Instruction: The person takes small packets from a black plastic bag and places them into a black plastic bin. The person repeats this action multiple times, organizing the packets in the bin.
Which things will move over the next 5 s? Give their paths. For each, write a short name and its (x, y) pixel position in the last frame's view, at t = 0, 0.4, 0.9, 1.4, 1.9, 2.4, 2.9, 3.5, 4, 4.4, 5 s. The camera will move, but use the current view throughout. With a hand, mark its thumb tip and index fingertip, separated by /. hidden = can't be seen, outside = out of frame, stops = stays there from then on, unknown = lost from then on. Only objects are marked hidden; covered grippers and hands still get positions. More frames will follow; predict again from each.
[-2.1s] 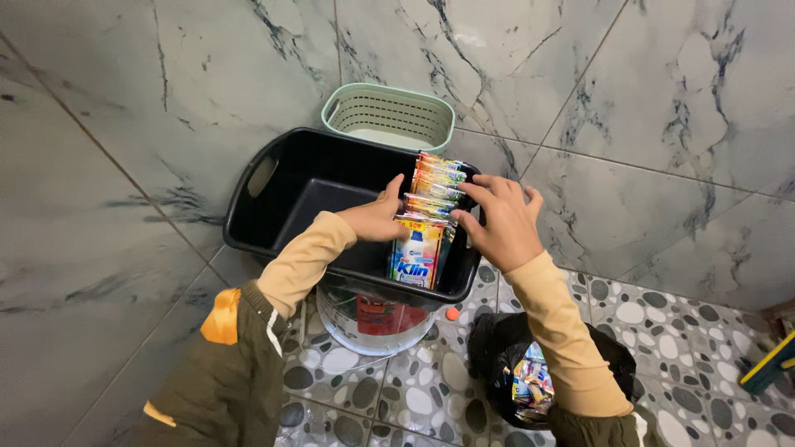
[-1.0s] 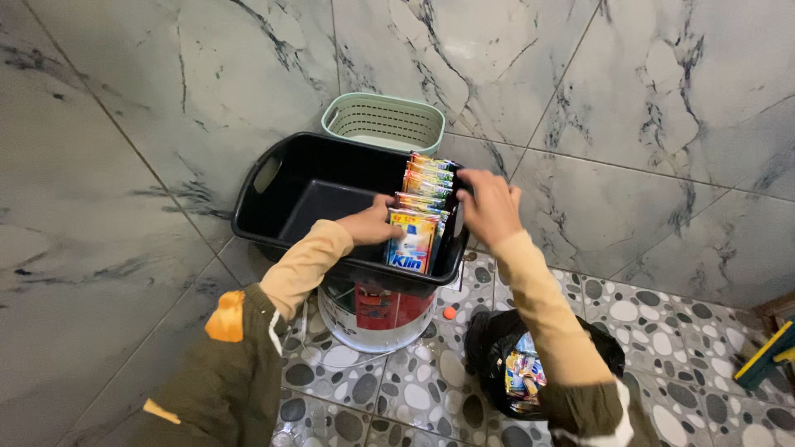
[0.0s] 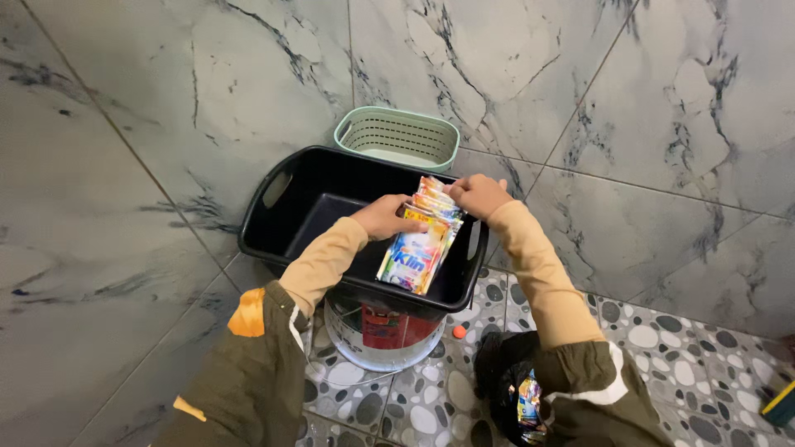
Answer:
left hand: (423, 231)/(420, 210) (426, 242)/(411, 217) (431, 251)/(405, 186) (427, 222)/(403, 175) (418, 184)/(406, 166) (471, 193)/(479, 171) (546, 243)/(554, 219) (570, 326)/(574, 310) (542, 376)/(544, 364) (507, 400)/(509, 390) (497, 406)/(499, 393)
right hand: (448, 193)/(450, 194) (459, 192)/(449, 181) (452, 224)/(453, 221) (484, 205)/(477, 189) (501, 213)/(496, 192) (554, 225)/(554, 196) (634, 274)/(636, 243) (624, 341)/(625, 316) (561, 374)/(558, 359) (535, 391)/(538, 371) (517, 383)/(522, 381)

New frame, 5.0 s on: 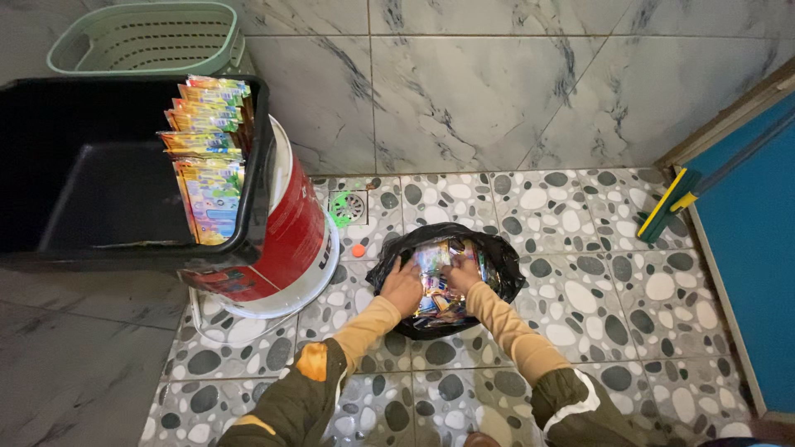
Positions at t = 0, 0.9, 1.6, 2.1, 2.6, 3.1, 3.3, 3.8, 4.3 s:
folded strip of Klin detergent sachets: (434, 261) (424, 250) (417, 247) (437, 248) (435, 233) (437, 211) (436, 199) (439, 180) (439, 170)
left hand: (416, 294)/(416, 282) (394, 215)/(439, 245) (418, 226)/(416, 194) (432, 239)/(427, 202) (425, 218)/(431, 213) (422, 215)/(431, 216) (419, 206)/(427, 198) (421, 202)/(421, 178) (418, 202)/(422, 183)
right hand: (439, 266)/(444, 263) (457, 261)/(434, 245) (459, 272)/(452, 260) (471, 229)/(459, 230) (474, 230)/(458, 222) (452, 245)/(454, 218) (444, 244)/(438, 233) (454, 239)/(445, 222) (445, 253)/(442, 244)

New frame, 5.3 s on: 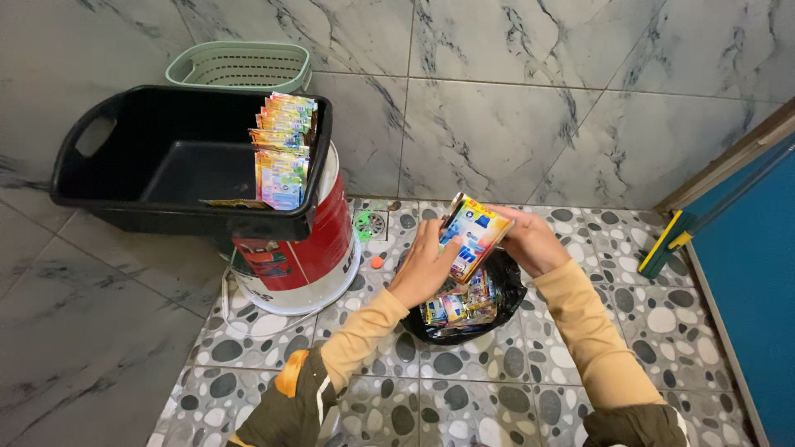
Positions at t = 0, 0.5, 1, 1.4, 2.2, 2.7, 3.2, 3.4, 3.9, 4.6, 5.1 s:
folded strip of Klin detergent sachets: (472, 237) (471, 231) (476, 234) (471, 227) (452, 219) (458, 221) (472, 227) (476, 230) (477, 221) (468, 233) (476, 243)
left hand: (458, 241)/(446, 229) (457, 233)/(441, 204) (469, 236)/(458, 216) (474, 255)/(459, 221) (453, 229)/(444, 213) (458, 230)/(455, 215) (468, 239)/(463, 226) (471, 241)/(462, 226) (476, 235)/(457, 196) (468, 239)/(454, 227) (477, 255)/(467, 228)
right hand: (498, 224)/(482, 216) (515, 213)/(486, 199) (491, 224)/(490, 189) (486, 219)/(486, 195) (447, 297)/(441, 266) (465, 271)/(456, 262) (501, 230)/(492, 220) (508, 221)/(501, 211) (507, 210)/(492, 193) (488, 236)/(478, 232) (506, 223)/(495, 208)

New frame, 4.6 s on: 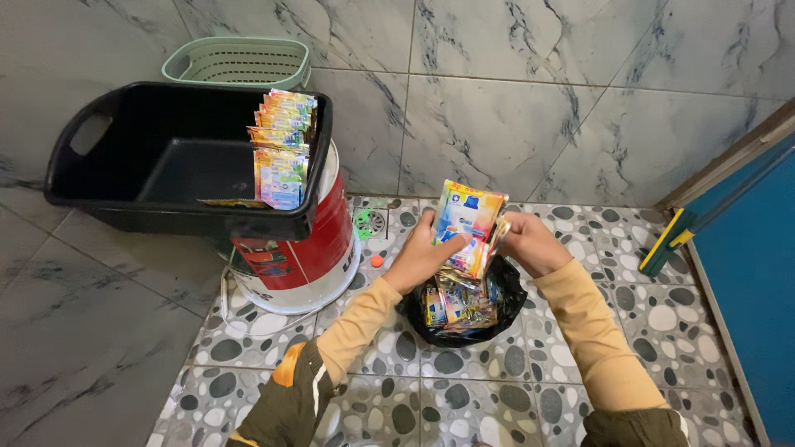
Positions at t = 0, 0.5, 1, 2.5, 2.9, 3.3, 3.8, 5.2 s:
folded strip of Klin detergent sachets: (468, 231) (476, 241) (478, 244) (482, 206) (491, 210) (477, 235) stops
left hand: (468, 237)/(454, 224) (477, 253)/(467, 225) (482, 260)/(456, 234) (485, 228)/(475, 197) (490, 236)/(483, 205) (471, 252)/(458, 212) (461, 241)/(446, 211) (476, 262)/(448, 211)
right hand: (488, 234)/(478, 229) (506, 220)/(495, 206) (477, 232)/(485, 202) (486, 232)/(482, 222) (510, 195)/(501, 188) (504, 206)/(489, 201) (513, 220)/(486, 195) (477, 217)/(499, 177)

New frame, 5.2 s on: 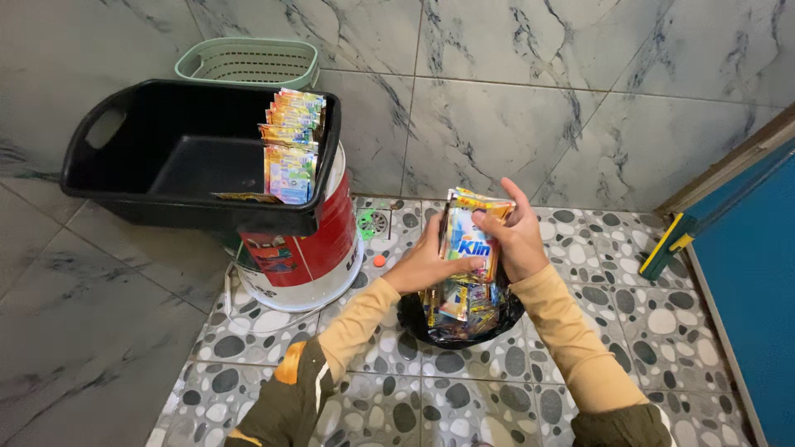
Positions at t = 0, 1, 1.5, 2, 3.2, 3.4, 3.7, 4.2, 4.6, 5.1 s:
folded strip of Klin detergent sachets: (473, 236) (466, 214) (454, 192) (459, 197) (469, 222) (468, 222) (471, 222) (468, 223) (464, 223) (459, 215)
left hand: (476, 263)/(449, 213) (473, 236)/(452, 209) (462, 213)/(451, 185) (464, 218)/(456, 188) (469, 241)/(434, 194) (469, 239)/(425, 199) (473, 240)/(422, 198) (464, 235)/(453, 211) (463, 235)/(461, 216) (457, 225)/(454, 207)
right hand: (479, 218)/(500, 180) (482, 258)/(471, 232) (476, 253)/(464, 255) (465, 265)/(461, 268) (479, 224)/(482, 198) (485, 218)/(478, 196) (497, 212)/(487, 193) (500, 220)/(481, 201) (502, 216)/(467, 204) (488, 243)/(463, 231)

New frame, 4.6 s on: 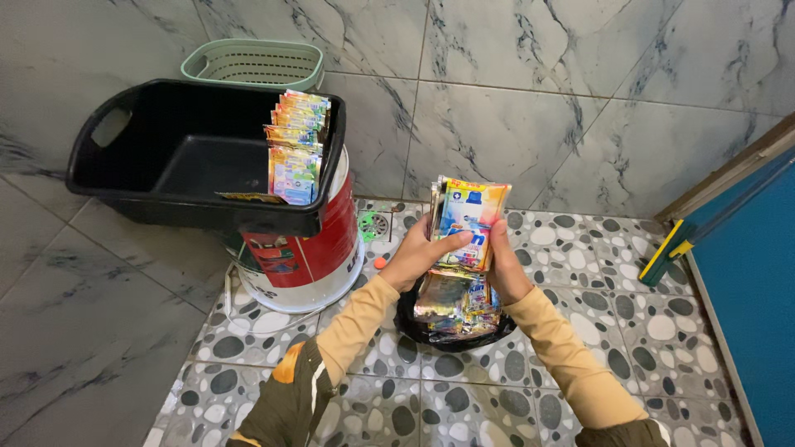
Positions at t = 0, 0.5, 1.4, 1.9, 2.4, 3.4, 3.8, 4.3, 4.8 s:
folded strip of Klin detergent sachets: (466, 225) (461, 217) (468, 217) (479, 242) (466, 249) (456, 239) (458, 234) (459, 228) (452, 223)
left hand: (464, 237)/(463, 218) (459, 227)/(456, 209) (465, 229)/(465, 214) (475, 254)/(474, 235) (466, 262)/(464, 240) (454, 249)/(464, 235) (451, 248)/(459, 232) (436, 211)/(442, 206) (414, 197)/(450, 196)
right hand: (503, 218)/(469, 206) (489, 245)/(464, 233) (470, 265)/(468, 254) (502, 222)/(486, 220) (493, 237)/(480, 229) (505, 210)/(467, 206) (472, 238)/(485, 205) (489, 217)/(470, 210) (493, 206)/(456, 199)

